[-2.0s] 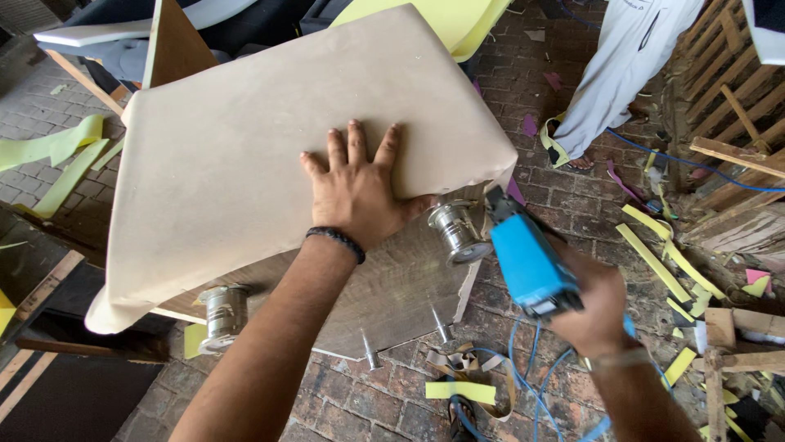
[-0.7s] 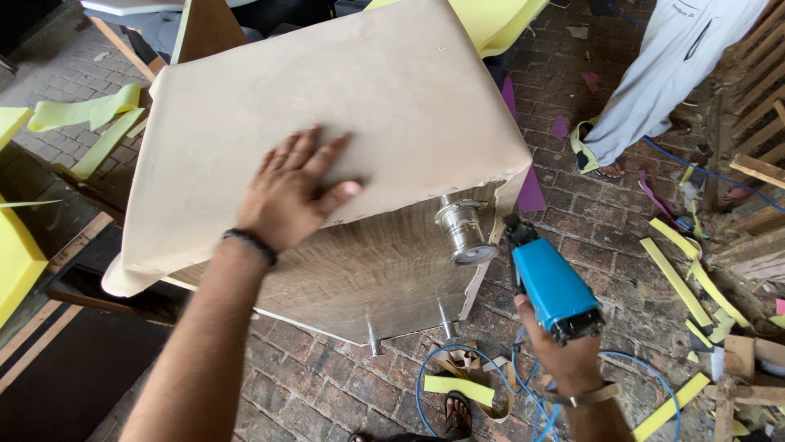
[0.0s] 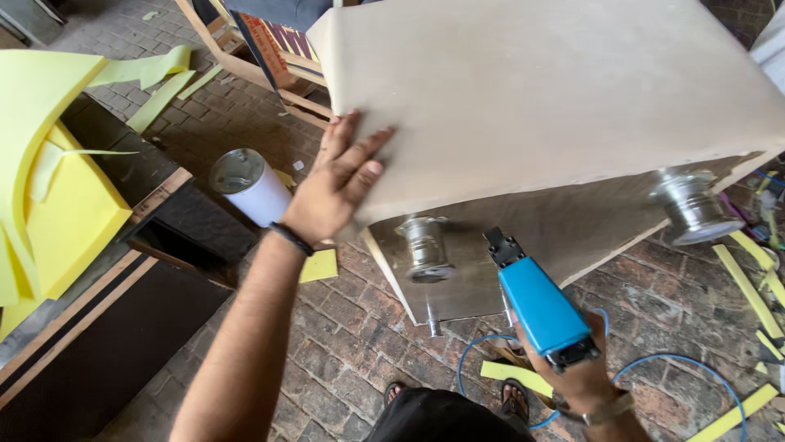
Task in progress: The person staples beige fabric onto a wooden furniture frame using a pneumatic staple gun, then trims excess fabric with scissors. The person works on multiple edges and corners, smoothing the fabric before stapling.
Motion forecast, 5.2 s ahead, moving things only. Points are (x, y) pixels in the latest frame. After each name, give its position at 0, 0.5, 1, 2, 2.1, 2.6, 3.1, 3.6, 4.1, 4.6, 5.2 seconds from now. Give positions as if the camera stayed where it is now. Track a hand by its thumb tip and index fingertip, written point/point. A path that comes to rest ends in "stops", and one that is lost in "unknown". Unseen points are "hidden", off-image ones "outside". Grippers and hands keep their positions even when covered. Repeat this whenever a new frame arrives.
blue pneumatic staple gun: (541, 304) (525, 274) (468, 286) (678, 273) (678, 274) (662, 270) (655, 265) (675, 284) (679, 292) (660, 284) (672, 255)
wooden furniture frame covered in beige fabric: (534, 110) (496, 108) (504, 106) (471, 106) (477, 104) (493, 110) (499, 110) (490, 115) (486, 112) (498, 110) (481, 107)
left hand: (382, 164)/(388, 125) (384, 188)/(393, 153) (380, 186)/(390, 153) (546, 128)/(518, 79) (553, 129)/(525, 80) (555, 137)/(522, 88) (556, 136)/(533, 93) (650, 240)/(642, 183) (627, 244)/(645, 179) (593, 185)/(610, 153) (589, 151)/(570, 111)
right hand: (514, 314)/(521, 315) (517, 272)/(527, 253) (470, 278)/(481, 257) (666, 289)/(679, 260) (670, 285)/(678, 254) (658, 269)/(662, 247) (658, 276)/(660, 249) (658, 303)/(664, 308) (658, 310)/(668, 326) (656, 288)/(660, 265) (673, 253)/(692, 220)

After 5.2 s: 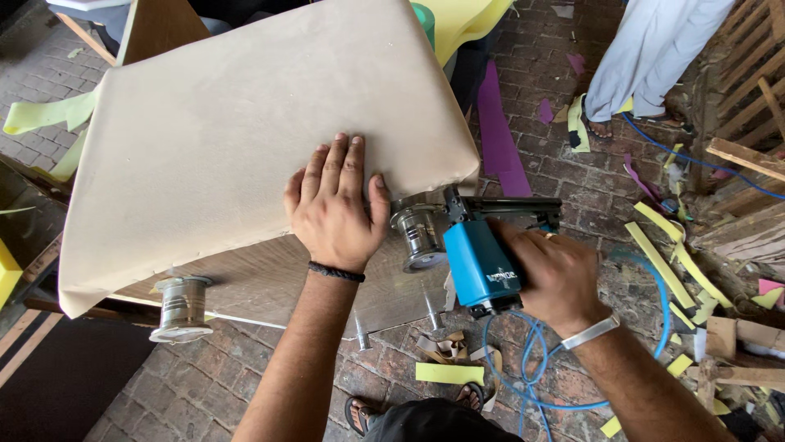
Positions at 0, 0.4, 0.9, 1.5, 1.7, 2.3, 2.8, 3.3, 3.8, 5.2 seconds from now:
blue pneumatic staple gun: (483, 258) (494, 261) (507, 266) (779, 383) outside outside hidden hidden hidden hidden
large brass-handled scissors: hidden hidden hidden outside outside outside outside (631, 251) (522, 201) (533, 190)
wooden furniture frame covered in beige fabric: (270, 141) (275, 130) (261, 119) (411, 80) stops
left hand: (373, 173)/(353, 135) (379, 169)/(361, 132) (402, 175)/(388, 132) (440, 171)/(437, 150) (395, 156)/(399, 138) (326, 170)/(329, 164) (347, 225)/(338, 204) (433, 235)/(425, 215) (505, 194)/(466, 196) (526, 176)/(485, 189)
right hand: (482, 256)/(492, 223) (490, 266)/(506, 226) (505, 263)/(519, 233) (752, 405)/outside outside outside outside (665, 330)/(639, 325) (573, 258)/(558, 259) (579, 223)/(583, 219)

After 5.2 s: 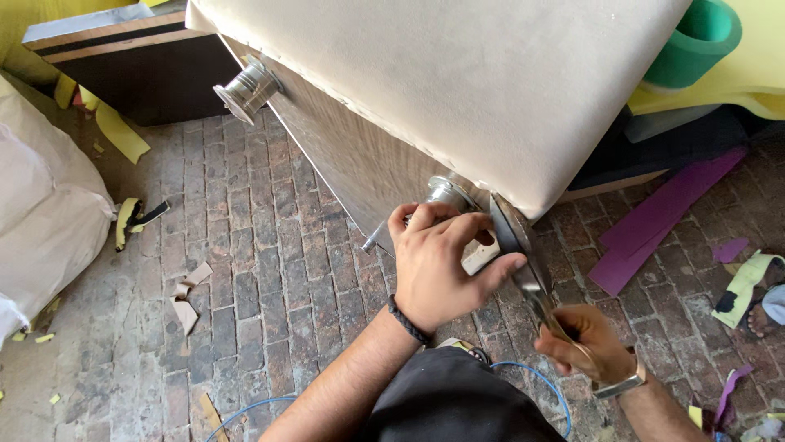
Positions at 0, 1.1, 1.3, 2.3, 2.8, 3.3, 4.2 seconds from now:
large brass-handled scissors: (530, 280) (556, 279) (558, 287) (542, 284) (557, 297) (572, 274) (553, 263)
left hand: (520, 258)/(487, 231) (510, 260)/(491, 210) (506, 265)/(495, 221) (438, 229)/(448, 216) (438, 230)/(448, 220) (438, 228)/(449, 221) (392, 235)/(418, 221)
right hand: (543, 347)/(552, 350) (585, 339)/(580, 335) (577, 343)/(588, 348) (548, 334)/(560, 334) (573, 355)/(581, 351) (600, 328)/(611, 333) (583, 324)/(571, 311)

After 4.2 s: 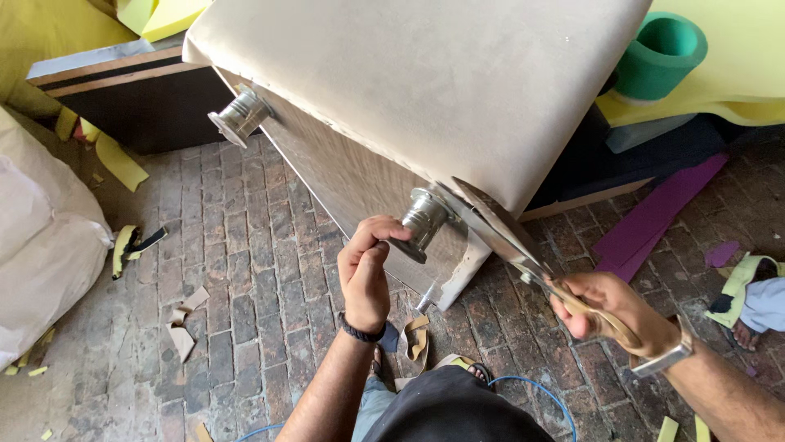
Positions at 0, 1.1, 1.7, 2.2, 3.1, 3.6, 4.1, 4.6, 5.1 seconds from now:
blue pneumatic staple gun: hidden hidden hidden hidden outside outside outside (524, 386) (443, 226)
large brass-handled scissors: (537, 268) (502, 261) (461, 313) (481, 322) outside outside hidden hidden hidden
wooden furniture frame covered in beige fabric: (420, 80) (420, 80) (420, 80) (420, 80) (420, 80) (420, 80) (420, 80) (420, 80) outside
left hand: (381, 252)/(405, 237) (381, 256)/(400, 248) (351, 243)/(366, 227) (401, 232)/(403, 205) (493, 178)/(523, 129) unknown
right hand: (573, 324)/(561, 313) (535, 313)/(539, 318) (491, 386)/(490, 371) (493, 396)/(492, 383) outside outside outside (499, 423)/(542, 389) (452, 256)/(489, 228)

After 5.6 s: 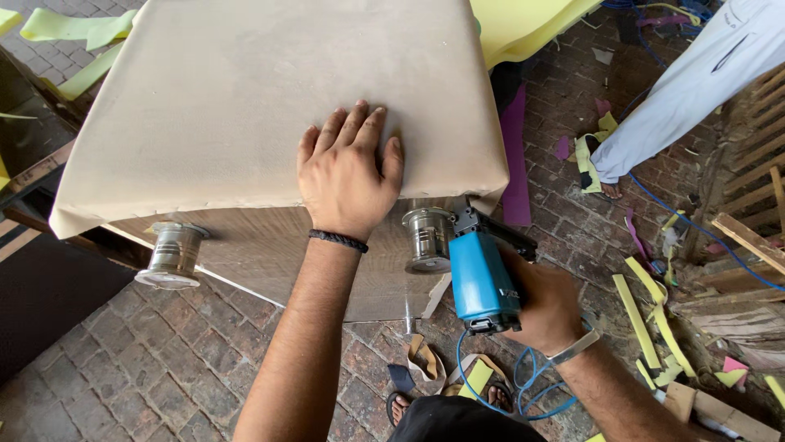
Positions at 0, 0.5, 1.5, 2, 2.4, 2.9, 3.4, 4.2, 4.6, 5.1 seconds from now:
blue pneumatic staple gun: (483, 273) (479, 270) (503, 267) (509, 334) (456, 332) (402, 255) (363, 171) (242, 145) (124, 38) (4, 7)
wooden furniture frame covered in beige fabric: (288, 110) (291, 108) (297, 101) (325, 128) (325, 128) (325, 128) (263, 113) (329, 161) (254, 160) (148, 164)
left hand: (390, 139)/(377, 108) (390, 138)/(377, 108) (394, 136)/(383, 105) (385, 173)/(375, 135) (317, 209)/(310, 170) (206, 239)/(215, 212) (127, 202)/(139, 190) (215, 59)/(252, 76) (208, 76)/(211, 90) (149, 103)/(156, 123)
right hand: (479, 292)/(495, 239) (466, 288)/(487, 239) (489, 286)/(513, 236) (491, 350)/(491, 291) (461, 351)/(455, 284) (427, 309)/(440, 236) (405, 234)/(421, 160) (312, 223)/(344, 186) (235, 154)/(238, 113) (124, 168)/(176, 168)

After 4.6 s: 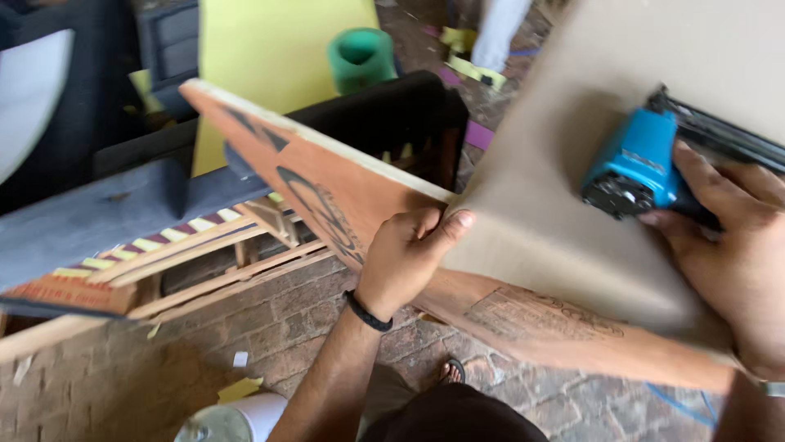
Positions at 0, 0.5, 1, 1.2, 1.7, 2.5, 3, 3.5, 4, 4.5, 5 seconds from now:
blue pneumatic staple gun: (656, 166) outside outside outside outside outside (735, 229) (568, 341) (616, 431) outside outside
wooden furniture frame covered in beige fabric: (613, 221) (684, 304) (684, 267) (683, 243) (691, 232) (751, 157) (771, 123) (761, 147) (752, 168) (752, 175) (772, 164)
left hand: (463, 223)/(425, 255) (497, 304)/(499, 323) (604, 204)/(636, 167) (646, 196)/(719, 106) (605, 207)/(625, 91) (583, 257)/(631, 111) (588, 260)/(645, 135) (559, 246)/(674, 157) (651, 276)/(731, 187) (706, 351)/outside (688, 319)/outside
right hand: (644, 217)/(684, 150) (586, 389)/(539, 343) (535, 307)/(530, 290) (525, 277)/(518, 260) (586, 263)/(554, 258) (702, 244)/(742, 224) (701, 284)/outside (526, 340)/(553, 334) (552, 400)/(559, 412) (589, 437)/(591, 436) (620, 413)/(634, 419)

